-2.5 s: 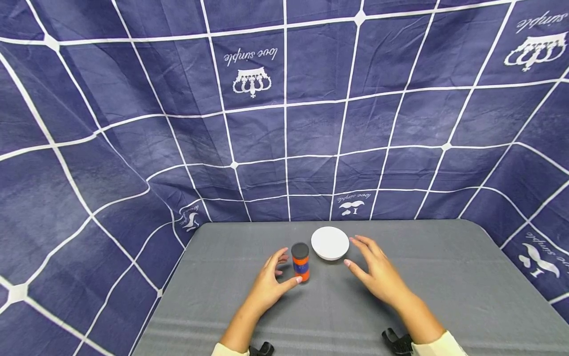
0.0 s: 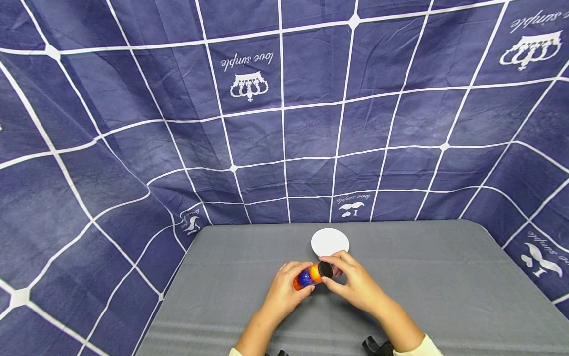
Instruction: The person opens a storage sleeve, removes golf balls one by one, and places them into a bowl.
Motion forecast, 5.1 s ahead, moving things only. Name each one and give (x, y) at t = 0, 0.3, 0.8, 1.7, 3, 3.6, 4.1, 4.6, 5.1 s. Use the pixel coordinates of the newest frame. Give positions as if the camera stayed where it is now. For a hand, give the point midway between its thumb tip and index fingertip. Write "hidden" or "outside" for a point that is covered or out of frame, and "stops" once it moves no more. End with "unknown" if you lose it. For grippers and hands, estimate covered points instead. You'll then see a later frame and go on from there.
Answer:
clear plastic storage sleeve: (308, 277) (308, 279) (309, 281) (308, 279) (307, 278) (300, 272) (296, 269) stops
black round sleeve cap: (325, 269) (327, 272) (328, 274) (326, 271) (329, 266) (353, 246) (362, 252) (367, 260) (366, 262)
orange golf ball: (316, 273) (317, 276) (318, 277) (317, 276) (317, 274) (309, 265) (305, 262) stops
blue golf ball: (305, 278) (306, 280) (307, 282) (305, 280) (305, 279) (299, 273) (294, 270) stops
orange golf ball: (298, 284) (299, 286) (299, 288) (297, 286) (296, 284) (291, 279) (286, 277) stops
left hand: (311, 280) (312, 282) (314, 283) (312, 281) (312, 280) (304, 275) (300, 272) stops
right hand: (319, 274) (321, 277) (322, 279) (321, 276) (326, 270) (348, 250) (359, 254) (363, 265) (363, 267)

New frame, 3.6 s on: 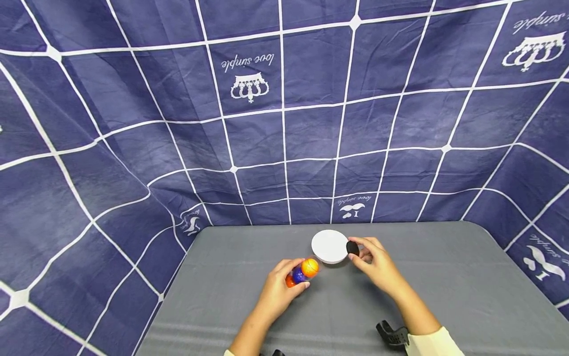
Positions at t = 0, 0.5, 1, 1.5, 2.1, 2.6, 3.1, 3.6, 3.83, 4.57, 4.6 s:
black round sleeve cap: (353, 248) (363, 254) (368, 262) stops
right hand: (349, 251) (359, 255) (364, 267) (364, 269) (361, 256) (340, 257) (326, 266) (319, 271) stops

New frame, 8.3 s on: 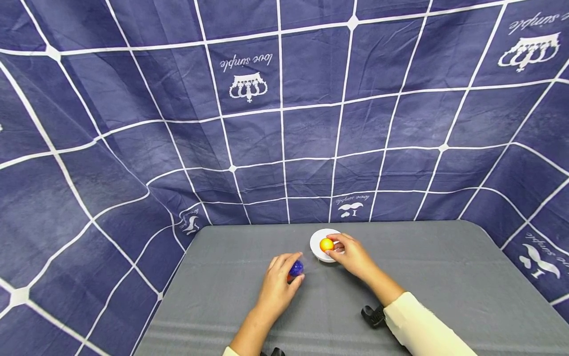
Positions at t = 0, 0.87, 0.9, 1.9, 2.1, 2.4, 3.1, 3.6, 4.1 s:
right hand: (325, 249) (321, 251) (321, 251) (322, 252) (322, 250) (321, 245) (322, 248) (316, 258) (315, 264)

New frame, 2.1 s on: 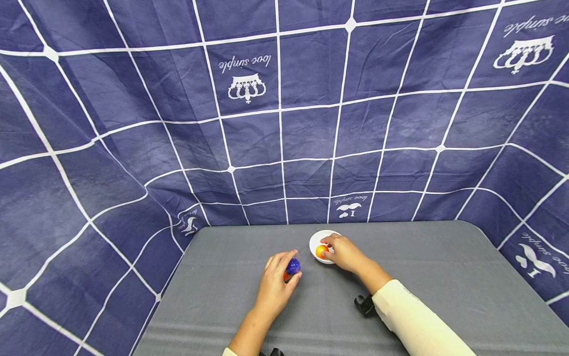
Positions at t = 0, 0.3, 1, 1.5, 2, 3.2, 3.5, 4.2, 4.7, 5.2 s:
blue golf ball: (293, 266) (292, 266) (292, 264) (293, 265) (294, 267) (294, 261) (295, 262) (317, 269) stops
orange golf ball: (287, 276) (286, 276) hidden hidden hidden hidden hidden (301, 266) stops
right hand: (320, 251) (320, 246) (320, 248) (314, 258) (314, 264) (315, 270) stops

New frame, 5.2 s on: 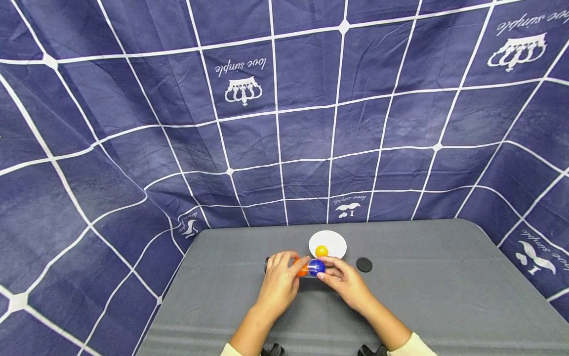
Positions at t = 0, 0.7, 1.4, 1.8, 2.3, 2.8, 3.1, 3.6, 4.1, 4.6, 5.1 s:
blue golf ball: (317, 268) (318, 263) (324, 256) (325, 253) (324, 252) stops
orange golf ball: (301, 268) hidden hidden hidden hidden hidden hidden (287, 274) (287, 274) (286, 274) hidden
right hand: (316, 271) (319, 266) (324, 259) (324, 256) stops

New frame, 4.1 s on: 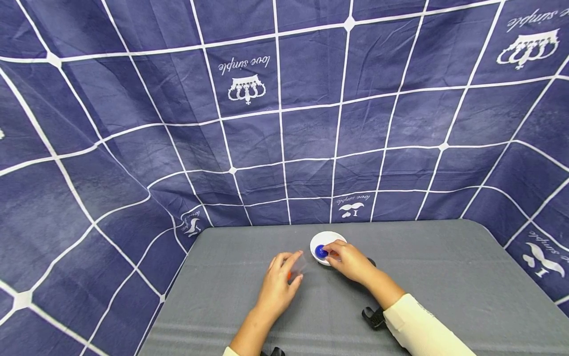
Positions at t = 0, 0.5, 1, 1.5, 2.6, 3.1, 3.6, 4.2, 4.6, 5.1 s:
orange golf ball: (290, 274) (289, 274) hidden hidden hidden (319, 269) (319, 269) (320, 268) (321, 265) (325, 258)
right hand: (323, 258) (325, 254) (325, 254) (320, 264) (316, 271) (317, 273) (317, 273) (318, 271) (319, 269) (324, 262)

